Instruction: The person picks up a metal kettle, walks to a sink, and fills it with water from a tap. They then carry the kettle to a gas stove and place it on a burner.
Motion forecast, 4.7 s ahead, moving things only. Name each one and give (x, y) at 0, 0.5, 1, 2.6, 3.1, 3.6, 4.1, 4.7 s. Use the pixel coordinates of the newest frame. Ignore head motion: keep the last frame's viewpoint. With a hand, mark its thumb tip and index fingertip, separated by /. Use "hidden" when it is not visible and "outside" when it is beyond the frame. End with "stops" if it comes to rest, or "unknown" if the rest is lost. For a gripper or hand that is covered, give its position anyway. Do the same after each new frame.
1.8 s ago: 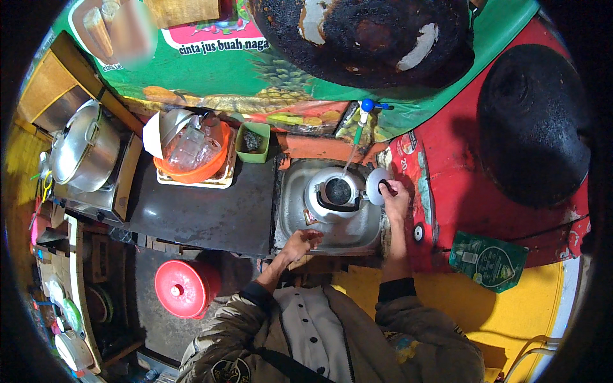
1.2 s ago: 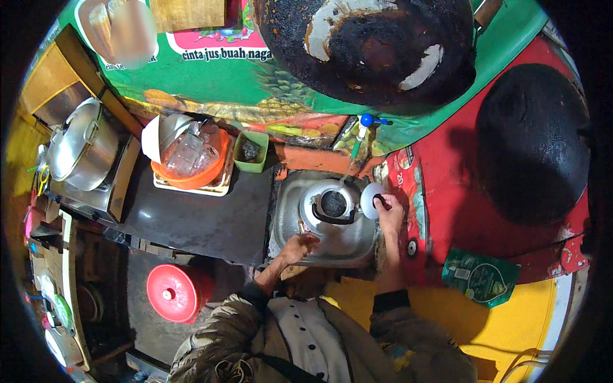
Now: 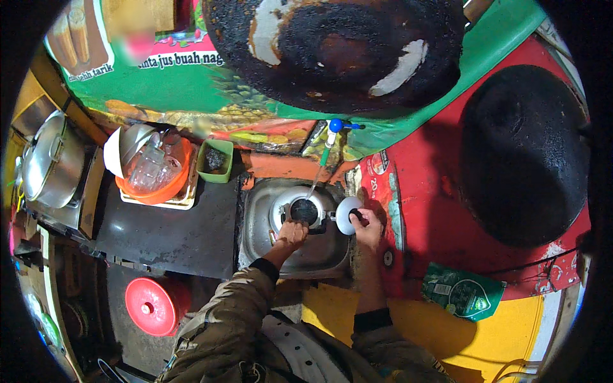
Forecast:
metal kettle with black handle: (301, 212) (298, 218) (292, 231) (203, 287) (141, 371) outside hidden hidden
round kettle lid with black knob: (351, 215) (331, 203) (333, 244) (20, 158) stops
left hand: (304, 232)/(304, 226) (309, 230)/(306, 227) (305, 228)/(299, 229) (208, 285)/(210, 293) (140, 380)/(143, 381) unknown
right hand: (352, 215)/(359, 210) (332, 205)/(337, 198) (334, 246)/(342, 240) (262, 261)/(261, 242) (208, 268)/(205, 261) (122, 341)/(120, 335) (62, 282)/(64, 281) (32, 187)/(37, 190)

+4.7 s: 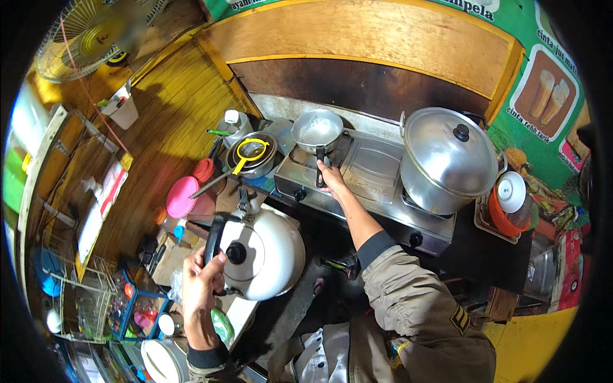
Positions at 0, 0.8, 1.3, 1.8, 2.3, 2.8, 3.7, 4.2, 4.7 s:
metal kettle with black handle: (259, 254) (263, 149) (307, 122) (321, 128) stops
small metal saucepan with black handle: (317, 131) (337, 138) (364, 169) (367, 169) (368, 169) (375, 190) (389, 279) (405, 264) (406, 267)
left hand: (224, 256)/(221, 257) (243, 127)/(242, 129) (297, 94)/(294, 96) (317, 99)/(315, 103) (318, 99)/(316, 103) (279, 119)/(285, 122) (282, 194)/(282, 194) (295, 196)/(287, 194) (289, 192)/(292, 196)
right hand: (320, 160)/(321, 168) (347, 193)/(342, 203) (365, 239)/(357, 247) (365, 239)/(357, 248) (367, 241)/(359, 250) (363, 265)/(356, 272) (376, 318)/(369, 325) (392, 287)/(385, 292) (398, 287)/(391, 289)

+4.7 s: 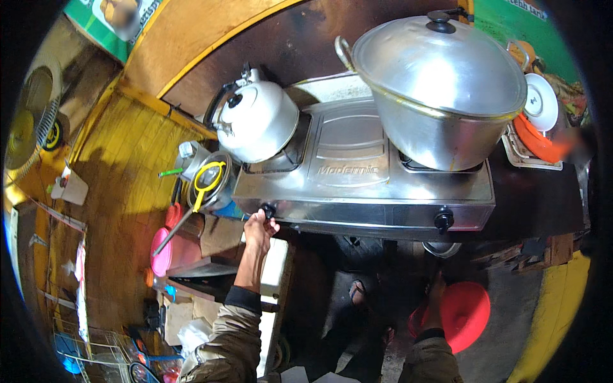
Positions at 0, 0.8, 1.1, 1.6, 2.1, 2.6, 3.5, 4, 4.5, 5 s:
left hand: (260, 210)/(265, 214) (213, 188)/(224, 193) (219, 105)/(222, 122) (233, 87)/(232, 85) (236, 90)/(237, 89) (200, 101)/(192, 93) (553, 328)/(551, 326) (488, 378)/(487, 376) unknown
right hand: (439, 272)/(432, 277) (438, 351)/(433, 355) (439, 346)/(437, 346) (419, 313)/(416, 316) (418, 322)/(415, 326) (417, 330)/(417, 330) outside outside outside/(402, 379) (456, 368)/(459, 368)

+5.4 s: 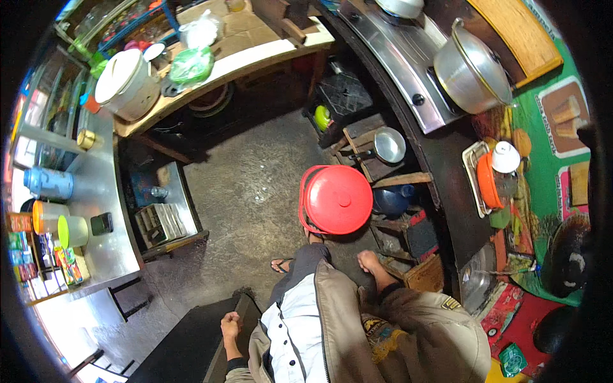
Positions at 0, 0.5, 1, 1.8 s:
small wooden stool: (421, 275) (421, 275) (422, 276) (400, 293)
left hand: (237, 316)/(238, 315) (254, 295)/(254, 291) (231, 316)/(230, 313) (246, 310)/(243, 308)
right hand: (358, 255)/(358, 261) (355, 229)/(353, 228) (406, 294)/(403, 296) (386, 310)/(385, 307)

